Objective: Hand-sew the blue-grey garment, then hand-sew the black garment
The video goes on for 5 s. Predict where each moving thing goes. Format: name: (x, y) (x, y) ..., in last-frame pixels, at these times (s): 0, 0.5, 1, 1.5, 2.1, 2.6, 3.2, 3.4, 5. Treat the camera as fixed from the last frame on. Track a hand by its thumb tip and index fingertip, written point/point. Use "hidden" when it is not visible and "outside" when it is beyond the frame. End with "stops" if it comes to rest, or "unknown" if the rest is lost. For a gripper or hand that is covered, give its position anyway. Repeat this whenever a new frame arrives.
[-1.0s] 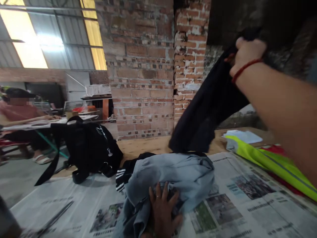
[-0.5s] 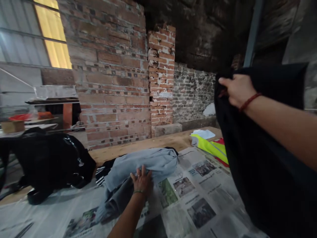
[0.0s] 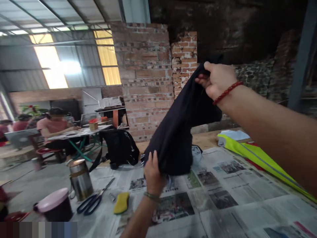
black garment: (177, 129) (196, 208) (200, 210) (200, 210) (201, 208) (200, 208) (202, 207) (192, 195) (191, 208)
left hand: (161, 172)/(155, 154) (152, 203)/(161, 197) outside/(180, 228) (172, 208)/(173, 196) (151, 220)/(158, 210) outside/(183, 231) (173, 223)/(171, 218) (157, 160)/(156, 160) (150, 174)/(148, 175)
right hand: (204, 64)/(207, 64) (249, 171)/(254, 170) unknown

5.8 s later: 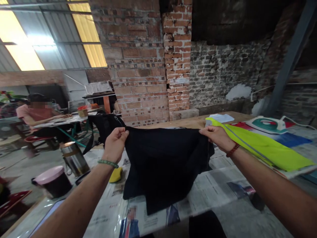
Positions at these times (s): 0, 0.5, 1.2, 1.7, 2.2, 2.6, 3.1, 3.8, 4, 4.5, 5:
black garment: (166, 164) (170, 183) (170, 173) (167, 179) (166, 179) (165, 178) (170, 175) (168, 177) (166, 179) (156, 181) (161, 174)
left hand: (130, 131)/(127, 131) (155, 158)/(155, 155) (158, 179)/(167, 172) unknown
right hand: (200, 131)/(202, 134) (187, 147)/(191, 152) (195, 143)/(199, 148) (193, 149)/(194, 151) (194, 147)/(191, 145) (193, 162)/(189, 160) (198, 176)/(196, 177) (203, 171)/(203, 171) (199, 173)/(200, 171) (196, 142)/(197, 141) (203, 137)/(202, 134)

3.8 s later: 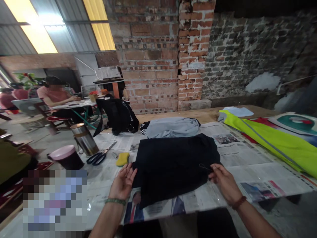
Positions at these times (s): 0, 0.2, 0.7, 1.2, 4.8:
black garment: (173, 167) (170, 168) (162, 171) (168, 164) (164, 161)
left hand: (129, 167)/(127, 166) (125, 189)/(126, 183) (127, 157)/(130, 160) (136, 131)/(139, 132) (123, 136)/(122, 129)
right hand: (213, 166)/(212, 165) (209, 167)/(209, 165) (210, 134)/(211, 133) (219, 129)/(219, 125) (209, 130)/(206, 131)

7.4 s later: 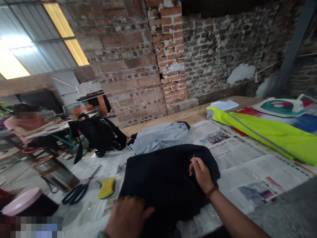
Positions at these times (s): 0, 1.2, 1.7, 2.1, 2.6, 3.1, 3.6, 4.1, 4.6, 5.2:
black garment: (166, 185) (163, 193) (163, 192) (164, 196) (162, 186) (161, 185) (161, 187) (161, 188) stops
sewing needle with thread: (193, 158) hidden hidden hidden hidden (213, 176) (204, 183) (196, 190) (187, 198) (184, 196)
left hand: (150, 208)/(142, 217) (182, 193)/(185, 196) (185, 199)/(188, 196) (178, 190)/(181, 188) (177, 193)/(183, 191) (180, 209)/(182, 198) (187, 221)/(187, 219) (182, 198)/(186, 195) (180, 195)/(185, 192) (181, 197)/(182, 198)

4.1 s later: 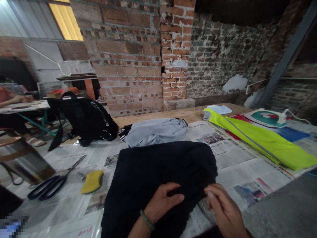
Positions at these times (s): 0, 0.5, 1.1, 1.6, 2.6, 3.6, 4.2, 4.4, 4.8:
black garment: (158, 184) (158, 186) (158, 186) (158, 182) (159, 175) (161, 174) (160, 177) stops
sewing needle with thread: (196, 188) (187, 196) (184, 193) (177, 167) (172, 168) (172, 170) (170, 155) (167, 145) (171, 116)
left hand: (183, 196)/(185, 192) (179, 192)/(184, 190) (181, 194)/(182, 195) (176, 184)/(177, 178) (171, 173)/(174, 171) (172, 174)/(174, 173) (169, 173)/(171, 174) (168, 171)/(171, 171) (167, 172)/(168, 172)
right hand: (208, 195)/(202, 192) (193, 205)/(186, 203) (191, 201)/(184, 200) (180, 174)/(177, 176) (183, 154)/(179, 156) (175, 169)/(172, 172) (169, 152)/(169, 156) (165, 143)/(167, 145) (171, 116)/(171, 117)

